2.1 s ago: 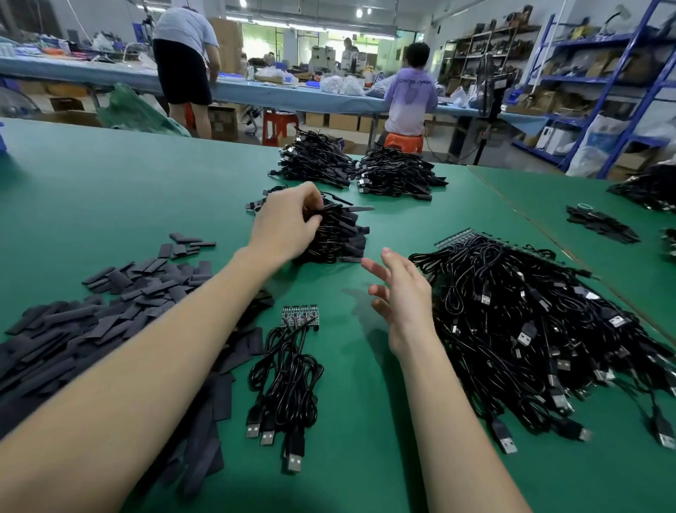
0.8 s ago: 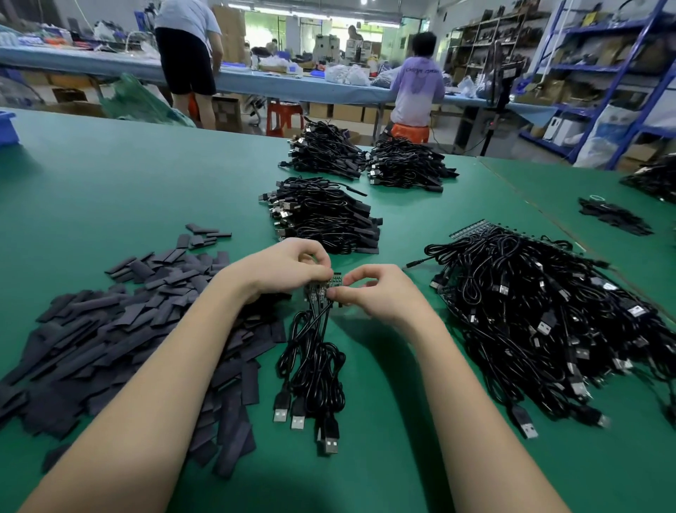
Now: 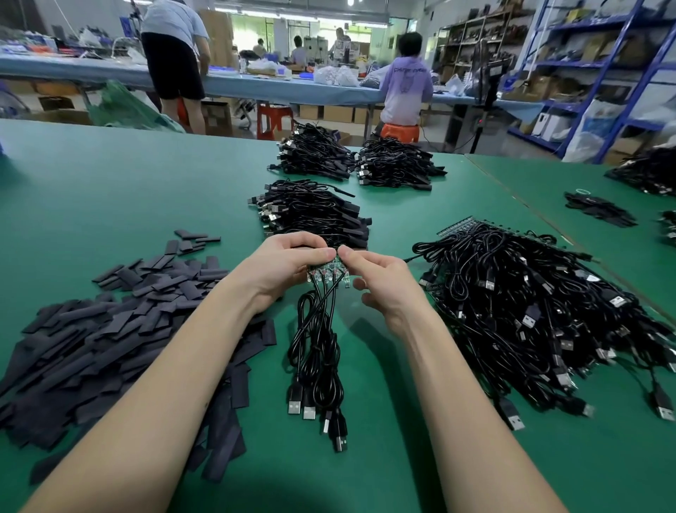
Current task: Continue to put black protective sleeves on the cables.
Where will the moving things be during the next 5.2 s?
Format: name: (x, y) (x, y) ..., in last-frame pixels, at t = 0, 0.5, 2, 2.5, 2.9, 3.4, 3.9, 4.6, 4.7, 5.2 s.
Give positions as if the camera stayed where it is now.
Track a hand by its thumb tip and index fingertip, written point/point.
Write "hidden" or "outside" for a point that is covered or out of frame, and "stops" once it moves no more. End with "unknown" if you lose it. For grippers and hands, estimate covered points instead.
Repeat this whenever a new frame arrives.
coiled black USB cable: (301, 336) (311, 336) hidden hidden hidden (294, 323) (288, 321) (286, 321) (286, 321) (300, 311)
flat black protective sleeve: hidden hidden hidden (204, 269) (268, 222) (364, 248) (366, 248) (361, 259) (358, 260) (370, 252)
left hand: (337, 255)/(328, 251) (338, 257)/(326, 254) (322, 281)/(334, 268) unknown
right hand: (336, 244)/(334, 260) (349, 234)/(348, 243) (247, 260)/(239, 269) (210, 272)/(210, 267) (265, 229)/(273, 224) (359, 248)/(364, 239) (357, 243)/(362, 241) (352, 267)/(353, 254) (350, 266)/(353, 253) (364, 254)/(366, 249)

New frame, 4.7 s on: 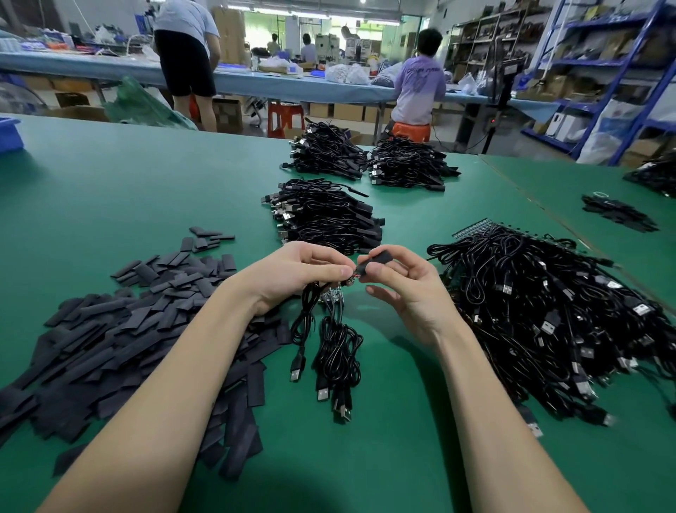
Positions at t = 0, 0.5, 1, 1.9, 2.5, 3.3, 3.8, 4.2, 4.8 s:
coiled black USB cable: (302, 320) (315, 311) (316, 310) (332, 307) (345, 271) (340, 209) hidden hidden hidden
coiled black USB cable: (346, 356) (346, 356) (346, 356) (346, 356) (346, 356) (346, 356) (345, 357) (368, 335) (378, 371)
coiled black USB cable: (327, 354) (327, 354) (327, 354) (327, 354) (327, 354) (327, 354) (326, 355) (354, 324) (350, 343)
coiled black USB cable: (339, 366) (339, 366) (339, 366) (339, 366) (339, 366) (339, 366) (338, 365) (363, 339) (372, 361)
flat black protective sleeve: (375, 261) (387, 253) (384, 253) (379, 246) (396, 242) hidden hidden hidden hidden
left hand: (355, 272)/(356, 273) (364, 266)/(365, 261) (364, 262)/(367, 257) (369, 257)/(363, 255) (352, 269)/(348, 258) (335, 216)/(342, 210) (336, 250)/(338, 249) (342, 247)/(338, 245) (364, 253)/(363, 255)
right hand: (367, 267)/(371, 254) (381, 256)/(382, 250) (377, 255)/(376, 250) (371, 244)/(385, 230) (391, 241)/(400, 241) (375, 260)/(371, 263) (326, 299)/(344, 298) (350, 274)/(363, 263) (367, 242)/(365, 256)

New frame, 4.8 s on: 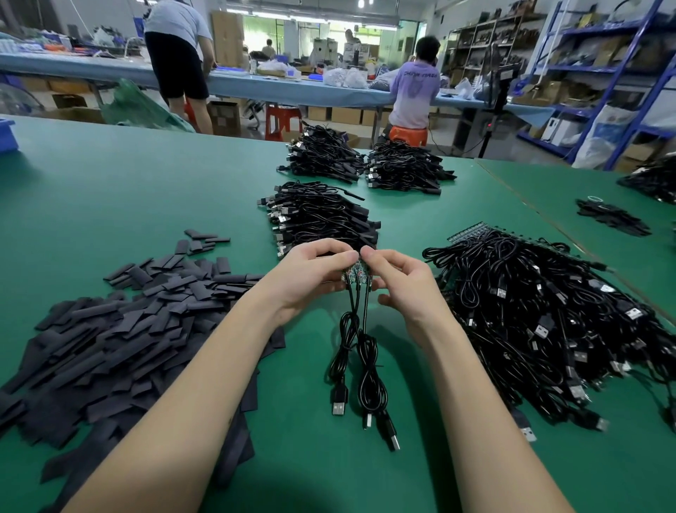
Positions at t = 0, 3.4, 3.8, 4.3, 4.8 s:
coiled black USB cable: (372, 376) (356, 365) (349, 361) (350, 362) (347, 355)
coiled black USB cable: (365, 365) (348, 372) stops
flat black protective sleeve: hidden (363, 223) (394, 253) (388, 258) (383, 270)
left hand: (358, 257)/(358, 258) (357, 277)/(361, 272) (358, 276)/(360, 273) (358, 281)/(351, 272) (362, 283)/(355, 270)
right hand: (361, 245)/(359, 259) (351, 237)/(355, 223) (381, 251)/(386, 251) (371, 255)/(383, 257) (370, 275)/(374, 269)

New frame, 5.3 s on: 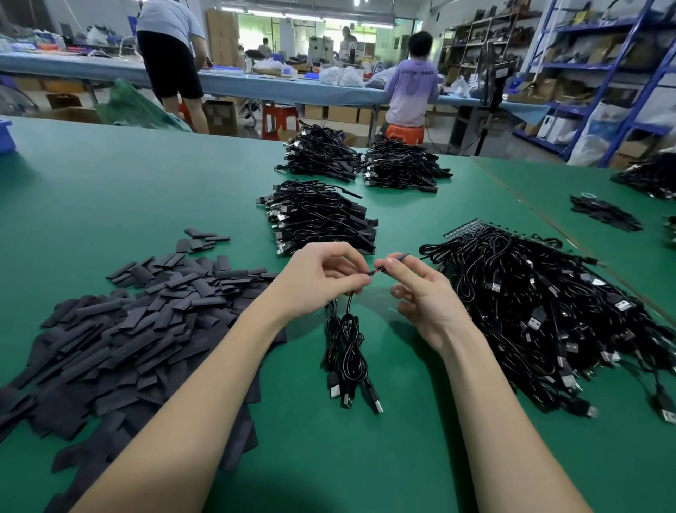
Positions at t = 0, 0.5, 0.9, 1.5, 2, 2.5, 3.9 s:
coiled black USB cable: (353, 349) (352, 345) (355, 337) (355, 336) (367, 293) (337, 194) hidden
coiled black USB cable: (334, 347) (334, 347) (334, 347) (334, 347) (334, 347) (334, 347) (350, 344)
coiled black USB cable: (348, 365) (348, 365) (348, 365) (348, 365) (348, 365) (348, 365) (375, 366)
flat black protective sleeve: (393, 261) (385, 260) (383, 248) (381, 247) (427, 228) (372, 205) hidden
left hand: (369, 282)/(367, 275) (370, 273)/(368, 264) (371, 271)/(367, 264) (371, 262)/(368, 258) (384, 288)/(377, 271) (330, 198)/(330, 193) (359, 266)/(358, 260)
right hand: (382, 260)/(383, 258) (372, 259)/(375, 259) (380, 245)/(390, 231) (376, 247)/(386, 233) (423, 221)/(437, 215) (372, 263)/(370, 262) (357, 258)/(357, 260)

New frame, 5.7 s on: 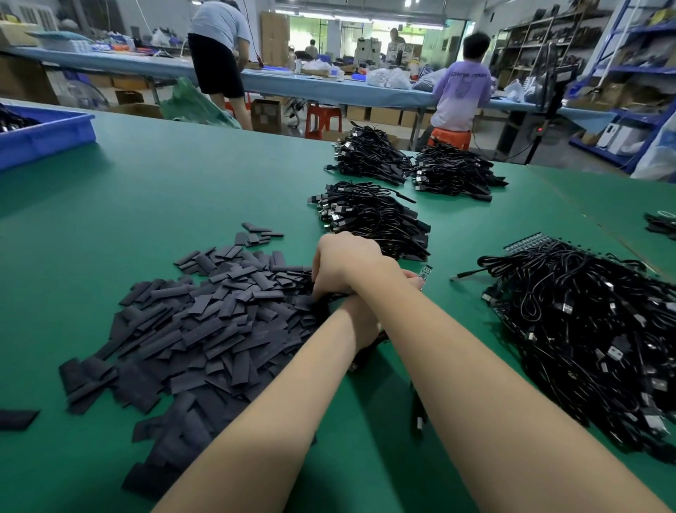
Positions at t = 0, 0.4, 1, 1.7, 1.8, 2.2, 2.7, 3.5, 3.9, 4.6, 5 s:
coiled black USB cable: hidden (385, 327) (390, 333) (381, 328) (379, 328) (400, 320) (397, 317) (399, 312) (396, 312) (397, 217) (395, 197)
coiled black USB cable: (417, 407) (417, 407) (417, 407) (417, 407) (417, 407) (417, 407) (417, 407) (417, 407) (417, 407) (417, 407) (438, 370)
flat black protective sleeve: hidden (417, 242) (461, 261) (453, 265) (452, 267) (459, 269) (455, 268) (444, 263) (434, 267) (437, 211) hidden
right hand: (316, 283)/(314, 269) (398, 245)/(414, 242) (452, 260)/(449, 256) (439, 264)/(448, 258) (441, 267)/(446, 260) (454, 265)/(452, 263) (450, 263)/(443, 262) (443, 259)/(447, 250) (436, 259)/(442, 250) (432, 271)/(431, 276) (397, 308)/(401, 301)

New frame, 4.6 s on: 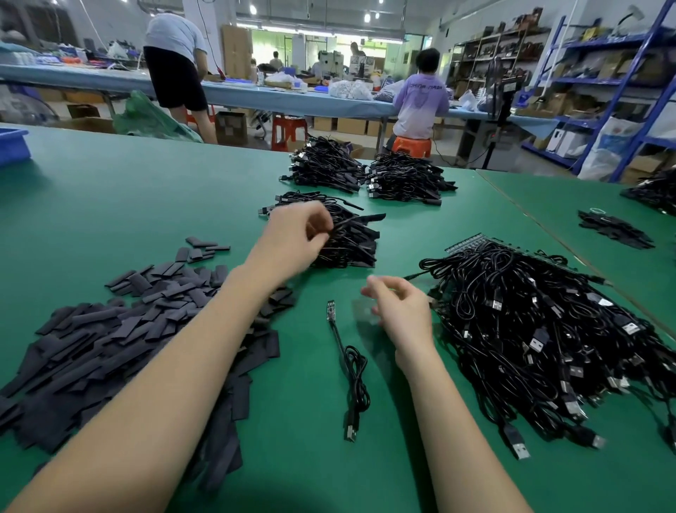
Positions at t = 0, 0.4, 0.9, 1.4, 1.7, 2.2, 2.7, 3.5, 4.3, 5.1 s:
coiled black USB cable: (330, 225) (334, 206) hidden hidden hidden hidden hidden hidden hidden hidden
coiled black USB cable: (355, 379) (359, 379) (362, 373) (363, 389) (364, 385) (351, 378) (323, 377) (320, 344) (310, 346) (323, 338)
flat black protective sleeve: hidden hidden hidden hidden (274, 290) (380, 264) (377, 270) (382, 271) (372, 277) (365, 268)
left hand: (324, 236)/(329, 232) (323, 211)/(328, 208) (352, 278)/(351, 278) (331, 292)/(350, 281) (339, 296)/(348, 284) (350, 288)/(353, 286) (350, 291)/(352, 289) (355, 295)/(349, 284) (359, 296)/(358, 286) (354, 282)/(349, 285)
right hand: (372, 277)/(373, 282) (340, 315)/(344, 308) (347, 287)/(359, 283) (289, 288)/(266, 293) (281, 294)/(272, 288) (374, 266)/(374, 265) (374, 272)/(371, 268) (379, 270)/(375, 271) (368, 278)/(364, 277) (356, 271)/(366, 255)

